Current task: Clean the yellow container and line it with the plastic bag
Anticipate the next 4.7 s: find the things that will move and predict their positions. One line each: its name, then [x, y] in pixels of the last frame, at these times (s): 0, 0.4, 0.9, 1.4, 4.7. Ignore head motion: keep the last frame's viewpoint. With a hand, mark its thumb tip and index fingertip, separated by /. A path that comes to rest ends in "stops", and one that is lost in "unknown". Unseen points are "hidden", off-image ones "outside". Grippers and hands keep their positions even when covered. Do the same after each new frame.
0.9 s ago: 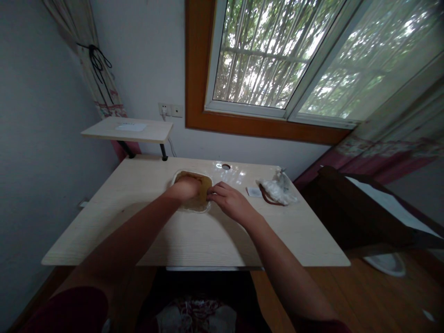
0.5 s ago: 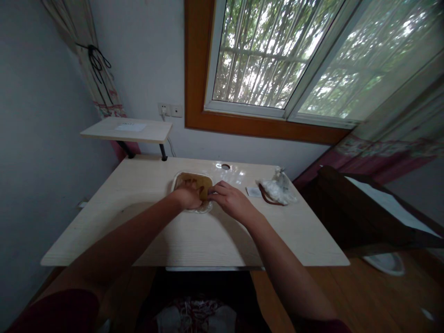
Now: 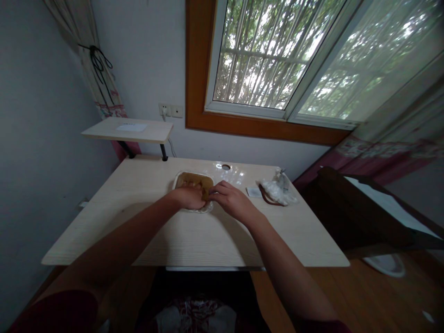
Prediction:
yellow container with clear plastic lining: [194, 191] [193, 191] [195, 190] [197, 189] [219, 196]
left hand: [205, 202]/[204, 196] [204, 201]/[202, 198] [206, 188]/[206, 189] [193, 171]/[192, 168] [206, 193]/[198, 198]

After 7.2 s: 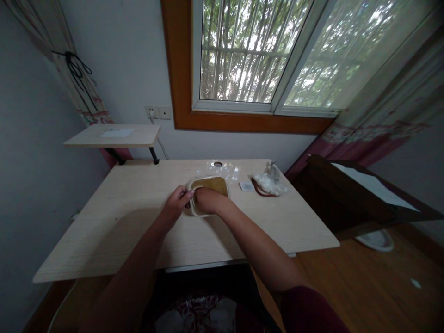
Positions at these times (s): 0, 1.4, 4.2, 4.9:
yellow container with clear plastic lining: [209, 195] [194, 191] [183, 194] [186, 192]
left hand: [194, 191]/[189, 197] [179, 186]/[173, 192] [192, 202]/[197, 192] [195, 202]/[196, 196]

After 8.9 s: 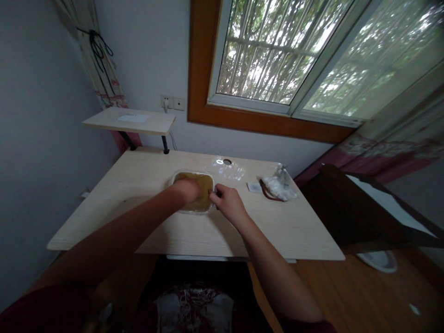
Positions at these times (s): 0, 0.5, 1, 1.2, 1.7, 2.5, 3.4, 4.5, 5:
yellow container with clear plastic lining: [193, 191] [194, 191] [200, 187] [203, 185] [205, 185] [209, 183] [213, 185] [216, 187] [217, 190]
right hand: [210, 193]/[214, 200] [212, 191]/[215, 197] [217, 187]/[219, 194] [219, 186]/[221, 193] [221, 185]/[224, 193] [225, 181]/[229, 190] [212, 180]/[207, 173] [211, 189]/[205, 187] [205, 202]/[204, 203]

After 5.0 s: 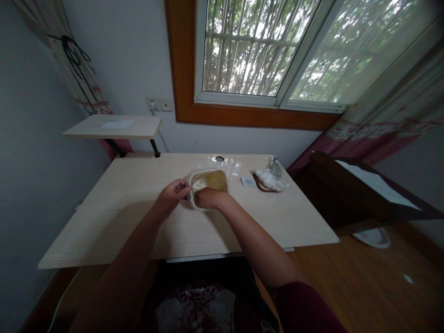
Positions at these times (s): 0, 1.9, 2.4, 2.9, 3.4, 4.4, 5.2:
yellow container with clear plastic lining: [209, 189] [207, 190] [207, 190] [206, 189] [203, 188] [206, 190] [195, 187]
left hand: [193, 187]/[187, 190] [189, 188]/[185, 192] [190, 187]/[185, 191] [189, 187]/[185, 191] [186, 185]/[182, 189] [188, 187]/[183, 191] [178, 185]/[174, 188]
right hand: [198, 202]/[198, 203] [198, 199]/[200, 197] [197, 187]/[195, 185] [192, 197]/[193, 186] [197, 192]/[194, 187] [193, 197]/[195, 196] [209, 199]/[197, 196]

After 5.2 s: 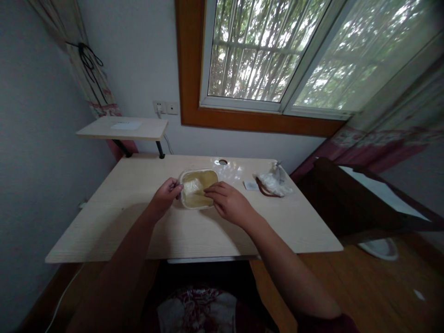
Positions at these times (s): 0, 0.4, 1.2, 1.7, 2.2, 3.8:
yellow container with clear plastic lining: [199, 189] [203, 189] [196, 186] [190, 187] [187, 192] [190, 191]
left hand: [182, 186]/[179, 189] [187, 187]/[182, 189] [178, 182]/[175, 187] [184, 176]/[178, 165] [188, 175]/[189, 169] [202, 204]/[199, 206]
right hand: [213, 200]/[202, 197] [188, 207]/[194, 207] [218, 193]/[210, 193] [210, 198]/[204, 198] [207, 203]/[201, 203] [212, 205]/[204, 202]

